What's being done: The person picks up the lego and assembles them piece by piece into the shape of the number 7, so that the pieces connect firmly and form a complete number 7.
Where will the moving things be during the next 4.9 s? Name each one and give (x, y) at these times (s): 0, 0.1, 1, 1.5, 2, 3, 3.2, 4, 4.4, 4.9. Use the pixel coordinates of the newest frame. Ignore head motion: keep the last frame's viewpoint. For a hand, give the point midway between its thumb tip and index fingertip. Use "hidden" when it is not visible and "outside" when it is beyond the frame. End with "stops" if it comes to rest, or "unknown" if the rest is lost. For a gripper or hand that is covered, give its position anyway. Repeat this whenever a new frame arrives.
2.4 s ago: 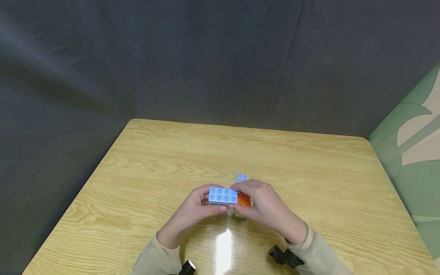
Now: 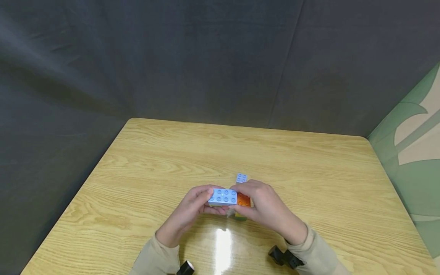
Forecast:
right hand: (234, 201) (234, 201) (235, 201) (235, 201) (238, 194) (247, 179) (248, 178) stops

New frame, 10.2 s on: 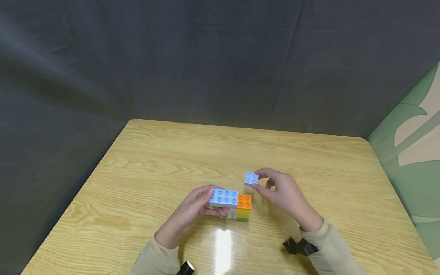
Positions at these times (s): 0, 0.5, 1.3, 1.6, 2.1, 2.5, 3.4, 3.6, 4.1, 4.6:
small light blue 2x2 brick: (252, 179) (253, 181) (251, 187) (249, 192) (246, 196) stops
right hand: (258, 181) (261, 183) (259, 189) (257, 194) (254, 199) (253, 199) (248, 201) stops

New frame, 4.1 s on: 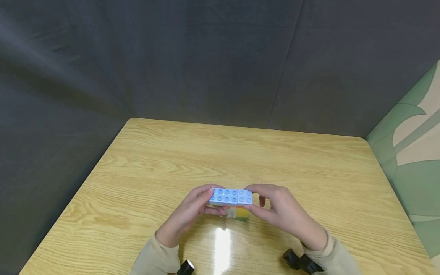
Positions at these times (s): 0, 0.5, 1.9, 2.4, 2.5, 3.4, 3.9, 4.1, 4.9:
long light blue 2x4 brick: (224, 197) (224, 197) (224, 197) (224, 197) (225, 197) (225, 198) (224, 196) (225, 194) (231, 178)
small light blue 2x2 brick: (245, 197) (246, 198) (246, 198) (246, 198) (245, 198) (245, 199) (246, 197) (247, 195) (250, 182)
green, yellow and orange brick assembly: (241, 212) (241, 211) (241, 212) (240, 212) (241, 212) (241, 213) (241, 211) (242, 209) (245, 200)
left hand: (226, 191) (226, 191) (226, 192) (226, 192) (226, 192) (226, 191) (224, 189) (223, 188) (217, 180)
right hand: (249, 200) (249, 201) (249, 202) (248, 203) (248, 203) (247, 204) (248, 201) (249, 199) (255, 184)

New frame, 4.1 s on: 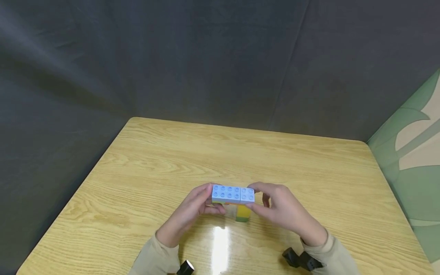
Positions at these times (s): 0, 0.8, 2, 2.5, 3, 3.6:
long light blue 2x4 brick: (226, 194) (232, 179) (237, 169) (239, 169) stops
small light blue 2x2 brick: (247, 196) (251, 183) (254, 171) stops
green, yellow and orange brick assembly: (243, 210) (246, 200) (251, 192) stops
left hand: (224, 188) (218, 180) (227, 174) (229, 173) (234, 171) (234, 173)
right hand: (250, 200) (255, 185) (261, 172) stops

